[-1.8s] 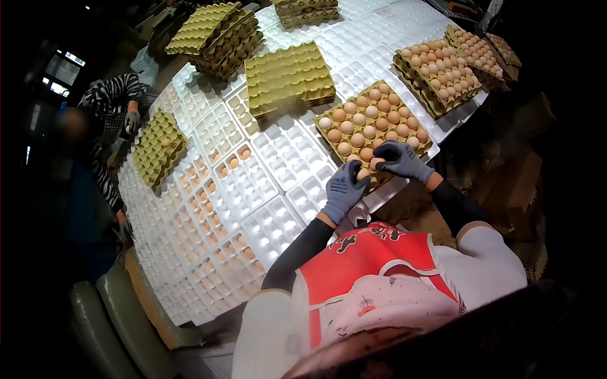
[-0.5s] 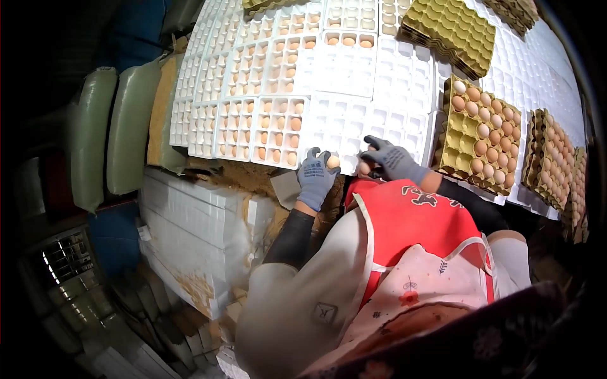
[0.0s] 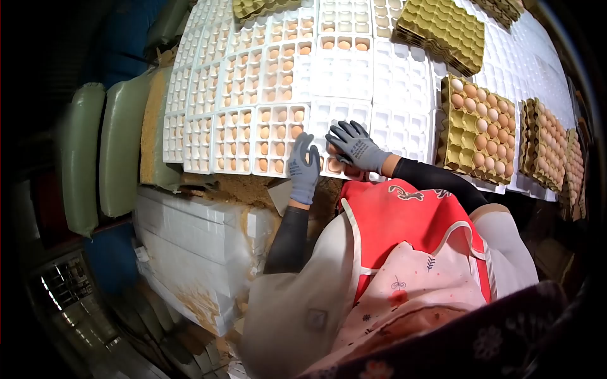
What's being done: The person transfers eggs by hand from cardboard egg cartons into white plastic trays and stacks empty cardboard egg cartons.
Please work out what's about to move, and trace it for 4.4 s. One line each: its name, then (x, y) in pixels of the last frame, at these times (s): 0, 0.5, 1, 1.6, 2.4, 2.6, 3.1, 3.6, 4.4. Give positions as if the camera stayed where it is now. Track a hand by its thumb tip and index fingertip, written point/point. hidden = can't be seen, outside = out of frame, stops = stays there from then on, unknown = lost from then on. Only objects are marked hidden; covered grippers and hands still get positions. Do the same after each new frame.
handful of eggs: hidden (468, 96) (481, 98) (457, 85) (391, 130) (397, 133) (412, 139) (412, 139) hidden
handful of eggs: hidden (485, 124) (507, 113) (469, 82) (414, 121) (398, 122) stops
handful of eggs: hidden hidden hidden hidden hidden hidden (482, 157) (486, 149) (406, 150)
handful of eggs: hidden hidden hidden hidden hidden hidden (504, 167) (504, 151) (479, 162)
left hand: (315, 149)/(311, 137) (461, 120)/(463, 99) (480, 111)/(477, 95) (457, 92)/(456, 77) (392, 146)/(393, 131) (392, 120)/(391, 110) (484, 172)/(486, 160) (493, 176)/(492, 165) (419, 163)/(412, 144)
right hand: (340, 155)/(330, 137) (488, 132)/(486, 125) (514, 114)/(509, 107) (475, 90)/(473, 81) (418, 136)/(411, 121) (400, 129)/(401, 107) (505, 176)/(505, 162) (500, 159)/(503, 147) (478, 176)/(479, 152)

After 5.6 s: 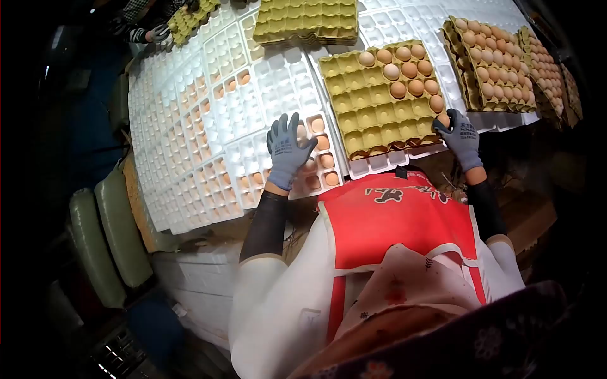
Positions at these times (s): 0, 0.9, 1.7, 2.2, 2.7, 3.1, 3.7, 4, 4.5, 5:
handful of eggs: (403, 85) (413, 80) (390, 64) (274, 114) (278, 107) stops
handful of eggs: (442, 118) (426, 86) (424, 75) (301, 91) stops
handful of eggs: hidden hidden hidden hidden (375, 57) (375, 57) (378, 44) (387, 51) (385, 39) (237, 159)
handful of eggs: hidden hidden hidden hidden (409, 54) (422, 54) (422, 50) (432, 59) (442, 65) (258, 153)
left hand: (314, 140)/(295, 116) (429, 93)/(426, 76) (391, 72)/(387, 66) (277, 117)/(267, 111) (267, 81)/(262, 72) (353, 69)/(344, 45) (383, 50)/(378, 33) (395, 60)/(391, 46) (397, 49)/(393, 42) (246, 155)/(235, 145)
right hand: (433, 125)/(448, 114) (440, 91)/(437, 77) (431, 77)/(418, 68) (308, 99)/(297, 97) (301, 121)/(292, 102) (427, 70)/(424, 55) (424, 63)/(416, 45) (422, 65)/(417, 46) (449, 68)/(441, 57) (272, 156)/(259, 147)

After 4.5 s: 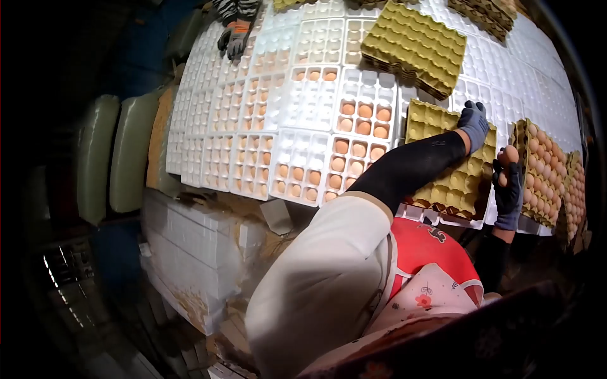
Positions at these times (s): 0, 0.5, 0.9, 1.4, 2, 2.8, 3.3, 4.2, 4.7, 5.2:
yellow cardboard egg carton: (450, 161) (450, 161) (450, 161) (450, 162) (446, 162) (373, 82) (392, 70) (421, 28) stops
yellow cardboard egg carton: hidden hidden hidden hidden hidden (428, 169) (428, 169) (428, 169) (442, 164) (436, 163)
handful of eggs: (471, 112) (296, 149) (295, 146) (294, 141) (294, 141) hidden hidden hidden hidden hidden
handful of eggs: (507, 161) (322, 155) (291, 144) (296, 144) (302, 144) hidden hidden hidden hidden hidden
pale brown egg: hidden (478, 130) (478, 130) (478, 130) (478, 130) (314, 107) (254, 150) hidden hidden hidden
left hand: (476, 125)/(475, 117) (305, 148)/(298, 134) (289, 146)/(285, 131) (391, 139)/(393, 110) (455, 115)/(456, 100) (292, 111)/(286, 92) (250, 147)/(249, 144) (295, 139)/(288, 123) (391, 155)/(393, 144) (415, 161)/(412, 147)
right hand: (510, 165)/(507, 153) (332, 163)/(324, 148) (294, 148)/(290, 129) (486, 175)/(494, 177) (490, 182)/(490, 176) (433, 75)/(436, 67) (427, 83)/(428, 67) (460, 55)/(462, 57) (481, 158)/(488, 163) (477, 157)/(476, 170)

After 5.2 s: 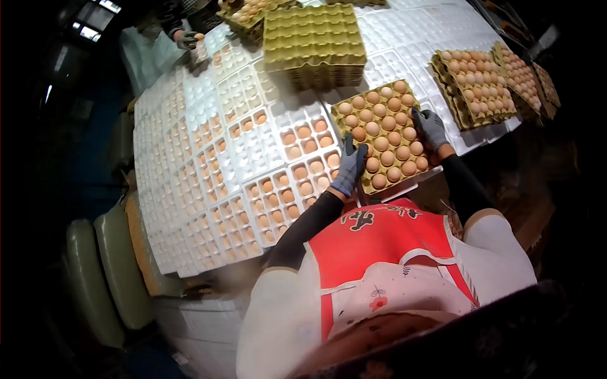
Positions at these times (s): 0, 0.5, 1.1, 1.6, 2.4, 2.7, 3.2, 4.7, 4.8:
yellow cardboard egg carton: (382, 136) (337, 142) (341, 138) stops
handful of eggs: (377, 173) (377, 173) (319, 162) (304, 147) (237, 167) (244, 164) (244, 164) hidden hidden
handful of eggs: hidden (354, 165) (338, 154) (332, 133) (259, 160) (267, 154) (267, 154) hidden hidden
handful of eggs: hidden hidden hidden hidden (304, 134) (304, 134) (299, 119) (221, 185) (224, 186)
handful of eggs: hidden hidden hidden hidden hidden (316, 126) (315, 112) (206, 154) (214, 152)
left hand: (364, 146)/(356, 137) (315, 179)/(308, 163) (327, 177)/(323, 167) (322, 162)/(312, 151) (229, 147)/(222, 142) (299, 147)/(291, 133) (311, 130)/(303, 121) (233, 186)/(227, 176) (236, 188)/(233, 178)
right hand: (412, 109)/(419, 120) (359, 136)/(365, 116) (337, 167)/(337, 161) (333, 148)/(330, 143) (253, 162)/(248, 146) (319, 142)/(313, 135) (317, 125)/(316, 118) (207, 159)/(204, 150) (216, 162)/(211, 153)

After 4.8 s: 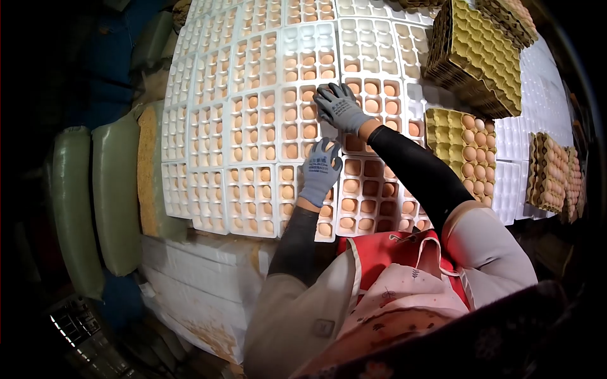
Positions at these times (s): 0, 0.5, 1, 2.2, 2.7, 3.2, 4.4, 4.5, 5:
handful of eggs: hidden hidden (458, 188) (451, 147) (412, 89) (369, 65) stops
handful of eggs: hidden (492, 205) (496, 208) (508, 163) (462, 100) (405, 71) hidden hidden hidden
handful of eggs: hidden hidden hidden hidden hidden hidden (474, 131) (469, 130) (464, 113)
handful of eggs: hidden hidden hidden hidden hidden hidden (495, 188) (512, 181) (484, 171)
left hand: (338, 158)/(338, 143) (338, 125)/(332, 108) (462, 208)/(466, 200) (466, 163)/(461, 144) (424, 96)/(422, 88) (378, 61)/(370, 48) (476, 150)/(475, 137) (471, 149)/(473, 138) (469, 123)/(465, 116)
right hand: (319, 112)/(316, 97) (445, 198)/(449, 183) (486, 214)/(490, 203) (500, 167)/(499, 150) (453, 100)/(457, 89) (398, 81)/(392, 65) (491, 193)/(497, 177) (506, 189)/(506, 171) (486, 181)/(486, 168)

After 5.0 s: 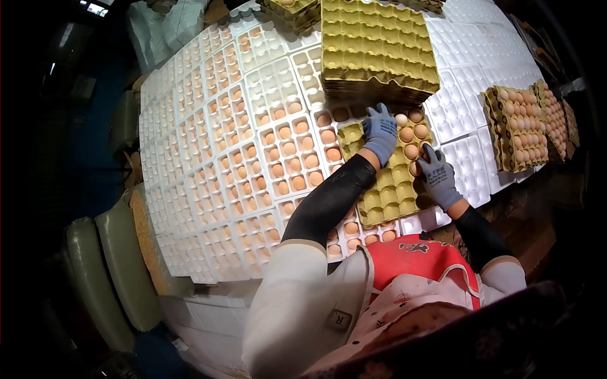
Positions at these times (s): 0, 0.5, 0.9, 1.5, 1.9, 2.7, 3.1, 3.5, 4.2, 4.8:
yellow cardboard egg carton: (377, 44) (377, 44) (377, 44) (377, 44) (377, 44) (362, 45) (226, 115) (240, 103) stops
stack of empty cardboard egg cartons: (377, 55) (377, 55) (377, 55) (377, 55) (377, 55) (363, 52) (243, 122) (247, 112) stops
handful of eggs: (379, 116) (344, 117) (280, 100) (267, 94) (268, 97) hidden hidden hidden hidden hidden
handful of eggs: (417, 167) (315, 113) (296, 93) (287, 91) (287, 92) hidden hidden hidden hidden hidden
handful of eggs: hidden hidden hidden hidden hidden hidden hidden (404, 156) (392, 139) (357, 112)
handful of eggs: hidden hidden hidden hidden hidden hidden hidden (420, 150) (412, 133) (402, 104)
left hand: (387, 124)/(382, 117) (362, 128)/(362, 117) (287, 106)/(276, 96) (264, 92)/(264, 88) (271, 100)/(266, 89) (300, 95)/(297, 82) (229, 184)/(225, 177) (410, 173)/(404, 154) (402, 145)/(397, 132) (366, 115)/(363, 112)
right hand: (426, 175)/(420, 162) (324, 121)/(314, 102) (304, 100)/(303, 94) (291, 105)/(288, 99) (292, 112)/(287, 93) (420, 81)/(415, 69) (344, 119)/(336, 103) (423, 163)/(419, 151) (414, 136)/(410, 126) (402, 114)/(398, 100)

